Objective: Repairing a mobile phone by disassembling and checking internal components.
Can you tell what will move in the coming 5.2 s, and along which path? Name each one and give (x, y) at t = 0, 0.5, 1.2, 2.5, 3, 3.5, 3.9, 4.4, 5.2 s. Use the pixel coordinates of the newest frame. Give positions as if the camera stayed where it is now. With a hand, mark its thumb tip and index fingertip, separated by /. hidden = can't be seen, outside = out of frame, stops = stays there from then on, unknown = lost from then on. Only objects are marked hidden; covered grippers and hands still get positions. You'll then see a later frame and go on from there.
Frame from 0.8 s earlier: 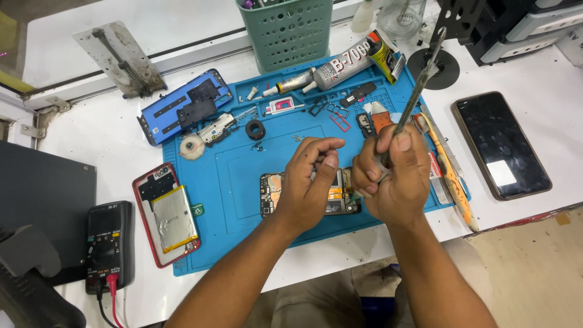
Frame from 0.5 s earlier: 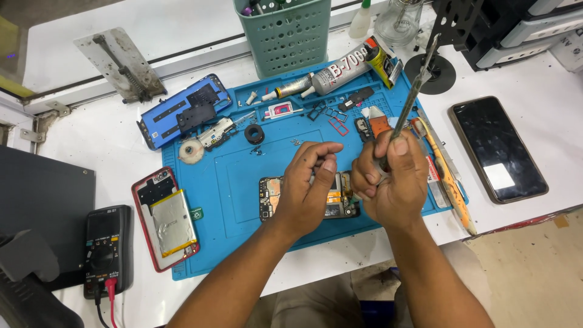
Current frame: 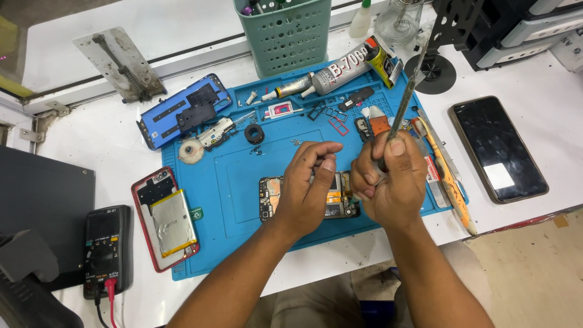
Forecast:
long thin metal hand tool: (402, 108) (402, 108) (399, 108) (413, 108) (414, 108) (416, 106) (426, 107) (433, 105) (425, 103)
right hand: (397, 138)/(378, 153) (397, 140)/(378, 155) (394, 141)/(376, 155) (402, 140)/(383, 151) (403, 140)/(383, 150) (403, 141)/(383, 150) (411, 139)/(391, 148) (417, 133)/(395, 140) (411, 132)/(390, 140)

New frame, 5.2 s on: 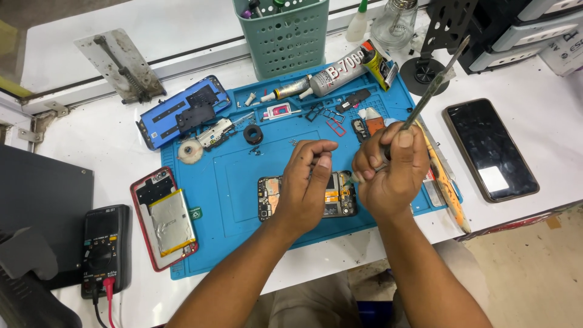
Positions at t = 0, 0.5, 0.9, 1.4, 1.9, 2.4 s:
long thin metal hand tool: (421, 104) (441, 98) (415, 85) (406, 86) (403, 85) (428, 85)
right hand: (407, 132)/(387, 140) (423, 128)/(401, 134) (405, 113)/(385, 122) (399, 112)/(379, 123) (394, 112)/(376, 125) (415, 113)/(392, 119)

